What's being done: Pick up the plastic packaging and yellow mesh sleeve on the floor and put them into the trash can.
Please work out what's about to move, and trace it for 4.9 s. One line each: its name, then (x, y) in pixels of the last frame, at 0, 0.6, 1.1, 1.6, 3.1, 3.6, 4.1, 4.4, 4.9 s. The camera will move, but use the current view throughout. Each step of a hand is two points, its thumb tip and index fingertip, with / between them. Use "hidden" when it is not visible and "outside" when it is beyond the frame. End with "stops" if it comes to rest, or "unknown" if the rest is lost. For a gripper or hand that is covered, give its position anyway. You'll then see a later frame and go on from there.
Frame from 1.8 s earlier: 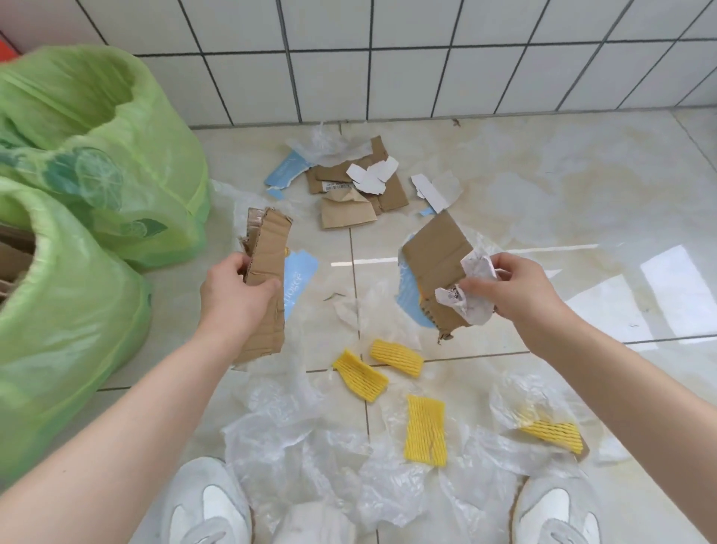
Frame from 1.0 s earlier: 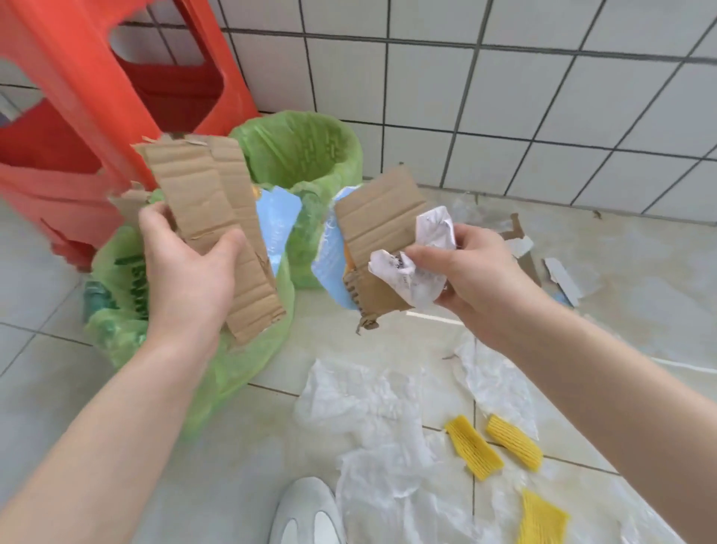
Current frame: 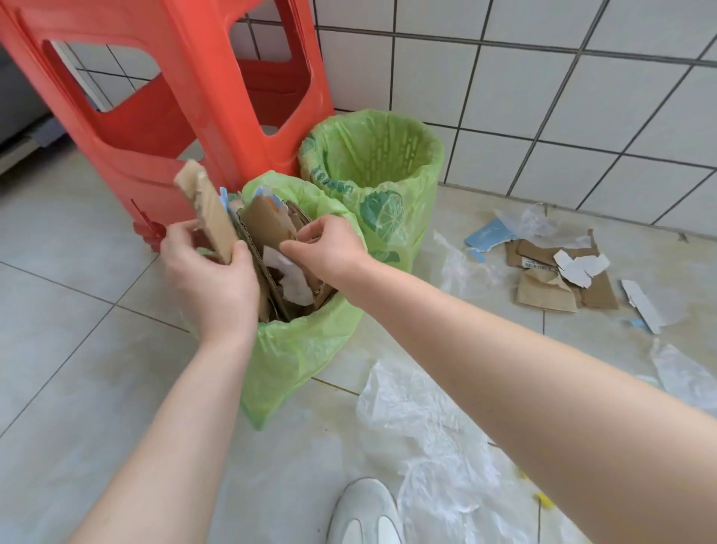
creased cardboard bundle with blue card: (218, 230) (275, 235) (265, 268) (265, 268) hidden hidden hidden hidden hidden
cardboard bundle with white and blue paper: (274, 247) (305, 253) stops
torn blue carton piece: (490, 236) (490, 236) (490, 236) (490, 236) (500, 249) (504, 271) (485, 284) (479, 270) (461, 288)
stack of brown cardboard pieces: (562, 277) (562, 277) (562, 277) (562, 277) (572, 313) (566, 309) (558, 320) (556, 328) (560, 332)
left hand: (237, 239)/(208, 227) (320, 248)/(265, 236) (409, 253)/(410, 242) (502, 314)/(504, 309) (506, 279)/(508, 261) (499, 281)/(501, 260) (491, 292)/(487, 259) (485, 274)/(482, 249) (465, 289)/(465, 289)
right hand: (282, 243)/(300, 241) (409, 246)/(393, 240) (553, 308)/(541, 304) (606, 330)/(595, 326) (577, 316)/(569, 298) (547, 300)/(563, 277) (573, 293)/(541, 264) (579, 311)/(542, 276) (585, 309)/(544, 283)

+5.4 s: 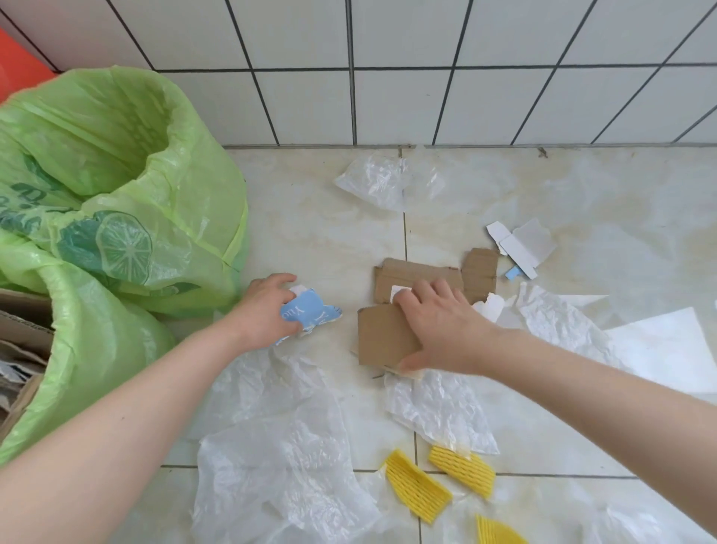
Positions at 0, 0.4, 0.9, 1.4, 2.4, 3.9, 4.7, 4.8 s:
torn blue carton piece: (307, 310) (317, 304) (310, 295) (368, 285) (448, 286) (376, 271) (363, 294) (370, 312)
stack of brown cardboard pieces: (412, 320) (407, 330) (409, 338) (488, 307) (513, 319) (526, 224) (513, 277) (528, 295)
cardboard piece with barcode label: (414, 282) (414, 282) (414, 282) (414, 282) (489, 317) (405, 280) (395, 302) (405, 323)
left hand: (301, 322)/(293, 313) (304, 313)/(298, 301) (300, 301)/(291, 275) (366, 284)/(362, 276) (432, 291)/(434, 273) (378, 268)/(363, 255) (367, 288)/(360, 273) (373, 304)/(367, 291)
right hand: (395, 369)/(401, 305) (379, 380)/(398, 316) (382, 374)/(397, 320) (473, 318)/(481, 293) (508, 316)/(505, 312) (519, 220)/(526, 206) (509, 267)/(522, 245) (525, 286)/(528, 266)

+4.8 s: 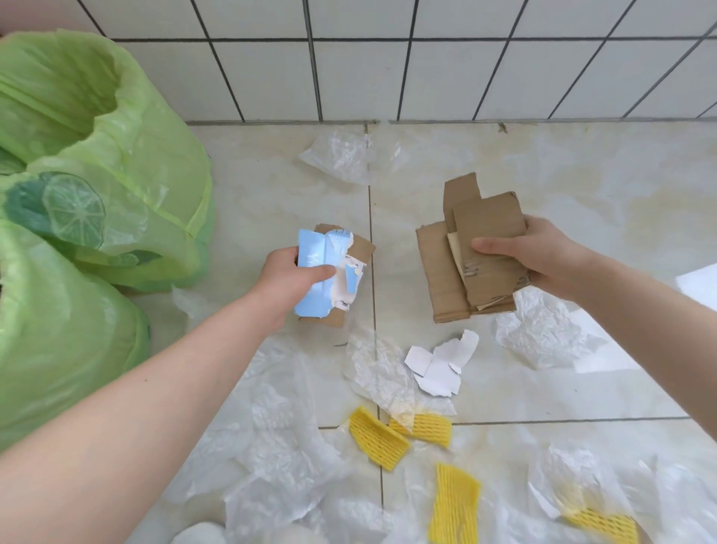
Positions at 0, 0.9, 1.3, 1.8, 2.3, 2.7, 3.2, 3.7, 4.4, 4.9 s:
torn blue carton piece: (326, 271) (469, 381) (473, 381) (613, 474) (611, 455) (625, 507) (653, 526) (653, 516) (381, 351) (83, 307)
stack of brown cardboard pieces: (475, 252) (572, 402) (615, 447) (709, 474) outside outside outside outside (531, 345) (304, 286)
cardboard piece with barcode label: (347, 269) (490, 375) (501, 379) (647, 459) (654, 449) (683, 506) (701, 540) (707, 521) (403, 318) (74, 245)
yellow mesh sleeve: (603, 525) (603, 525) (603, 525) (603, 525) (593, 491) (585, 465) (576, 435) (580, 444) (587, 458) (587, 458)
left hand: (333, 269)/(328, 257) (467, 381)/(455, 363) (470, 384)/(468, 374) (633, 481)/(616, 459) (626, 456)/(615, 437) (639, 510)/(633, 486) (649, 538)/(641, 503) (650, 525)/(640, 495) (392, 352)/(383, 325) (97, 303)/(83, 273)
right hand: (473, 245)/(478, 229) (577, 397)/(571, 380) (614, 437)/(600, 419) outside/(712, 455) outside outside outside outside (536, 343)/(535, 327) (282, 282)/(293, 256)

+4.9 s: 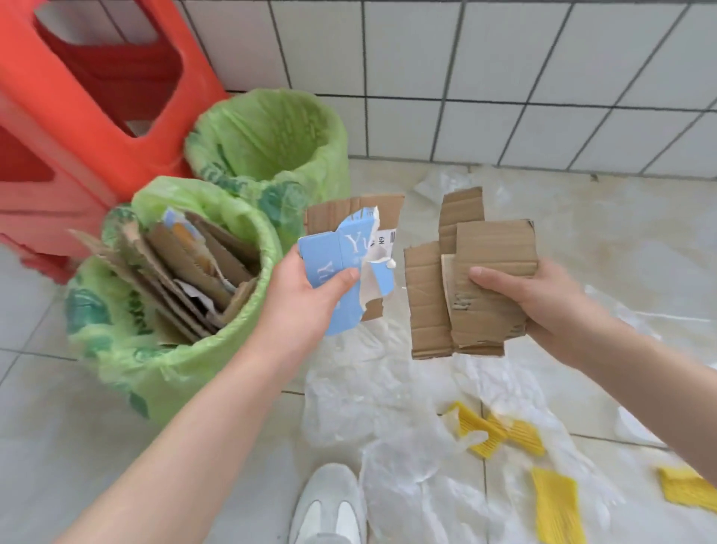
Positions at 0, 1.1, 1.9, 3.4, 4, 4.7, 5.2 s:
torn blue carton piece: (344, 269) (41, 275) (79, 258) hidden hidden hidden hidden
stack of brown cardboard pieces: (473, 280) (132, 228) (128, 260) (234, 316) stops
cardboard piece with barcode label: (361, 227) outside (71, 249) hidden hidden hidden hidden
large clear plastic bag: (358, 387) (358, 387) (358, 387) (358, 387) (358, 387) (332, 329) (328, 402)
small clear plastic wrapper: (485, 374) (485, 374) (485, 374) (485, 374) (485, 374) (503, 372) (521, 379)
left hand: (353, 267)/(348, 247) (48, 294)/(21, 264) (87, 257)/(111, 249) (444, 454)/(454, 397) (409, 421)/(434, 377) (350, 321)/(363, 323) (354, 416)/(329, 374)
right hand: (472, 272)/(472, 256) (150, 221)/(172, 200) (152, 295)/(169, 236) (534, 459)/(517, 424) (488, 400)/(494, 354) (509, 340)/(513, 346) (581, 387)/(577, 377)

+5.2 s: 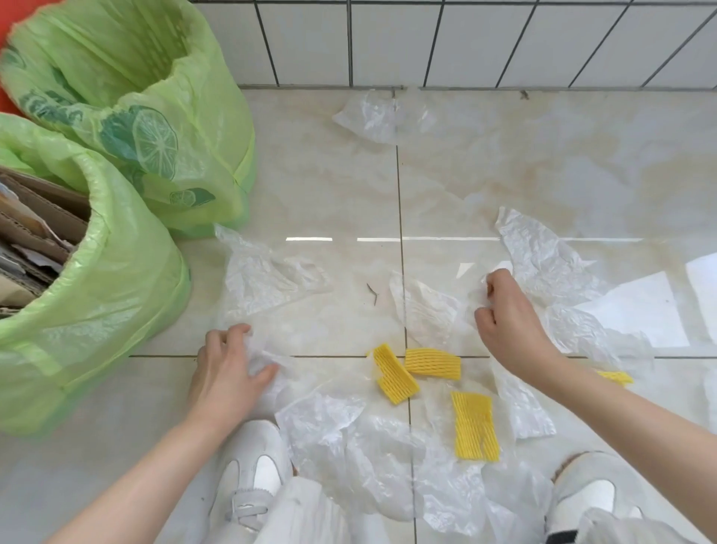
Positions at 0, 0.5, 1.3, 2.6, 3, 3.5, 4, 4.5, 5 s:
yellow mesh sleeve: (432, 363) (432, 363) (432, 363) (446, 328) (479, 384) (457, 372) (460, 327) (462, 277) (401, 166)
long yellow mesh sleeve: (475, 426) (475, 426) (475, 426) (475, 426) (475, 426) (473, 395) (472, 365) (465, 320) (405, 209)
large clear plastic bag: (258, 359) (266, 346) (268, 298) (248, 299) (260, 324) (273, 326) (294, 338) (324, 343) (263, 216)
small clear plastic wrapper: (439, 308) (413, 301) (442, 295) (459, 327) (484, 394) (460, 396) (474, 334) (485, 281) (397, 106)
thin clear plastic film: (450, 482) (450, 482) (450, 482) (450, 482) (450, 482) (462, 459) (467, 408) (456, 357) (384, 226)
left hand: (273, 369)/(244, 331) (254, 380)/(263, 350) (253, 314)/(269, 285) (261, 329)/(275, 289) (297, 342)/(297, 311) (318, 355)/(315, 331) (297, 334)/(290, 324) (332, 329)/(329, 310) (269, 203)/(273, 193)
right hand: (492, 309)/(487, 299) (416, 328)/(434, 294) (460, 301)/(448, 303) (461, 340)/(454, 318) (483, 435)/(485, 375) (482, 433)/(452, 374) (478, 355)/(467, 317) (465, 301)/(466, 261) (409, 196)/(401, 152)

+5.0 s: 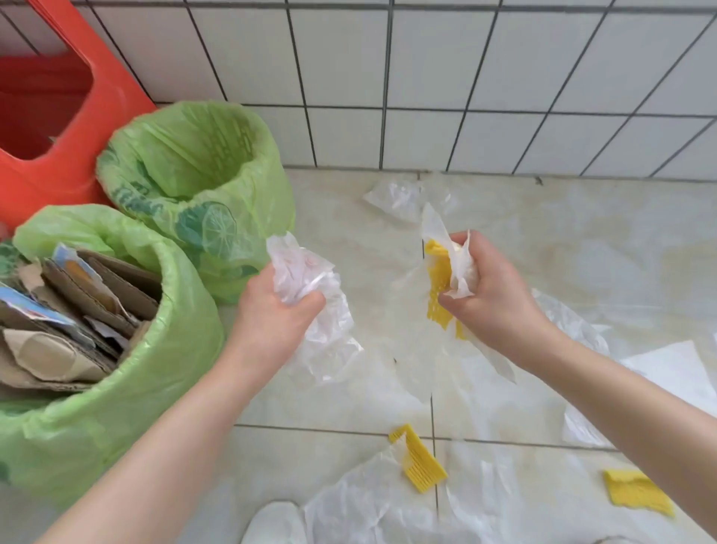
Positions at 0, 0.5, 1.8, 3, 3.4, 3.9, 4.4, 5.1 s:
yellow mesh sleeve: (438, 266) (251, 50) hidden hidden hidden hidden hidden hidden
long yellow mesh sleeve: (444, 310) (261, 117) hidden hidden hidden hidden hidden hidden
large clear plastic bag: (310, 303) (146, 120) (207, 148) (208, 182) hidden hidden hidden hidden
small clear plastic wrapper: (459, 266) (287, 55) hidden hidden hidden hidden hidden hidden
thin clear plastic film: (431, 337) (233, 110) hidden hidden hidden hidden hidden hidden
crumpled clear plastic bag: (364, 505) (364, 505) (364, 505) (364, 505) (391, 520) (408, 479) (465, 499) (436, 441)
translucent plastic sheet: (484, 494) (484, 494) (484, 494) (484, 494) outside (548, 492) (643, 525) (658, 539)
left hand: (319, 296)/(321, 284) (147, 101)/(145, 88) (205, 155)/(207, 145) (354, 506)/(372, 454) (345, 482)/(363, 452) (362, 418)/(358, 424) (448, 527)/(472, 503) (417, 487)/(462, 430)
right hand: (444, 292)/(439, 255) (271, 99)/(266, 67) (226, 119)/(226, 130) outside/(475, 480) outside/(495, 476) (534, 448)/(525, 412) (640, 505)/(622, 468) (649, 508)/(628, 473)

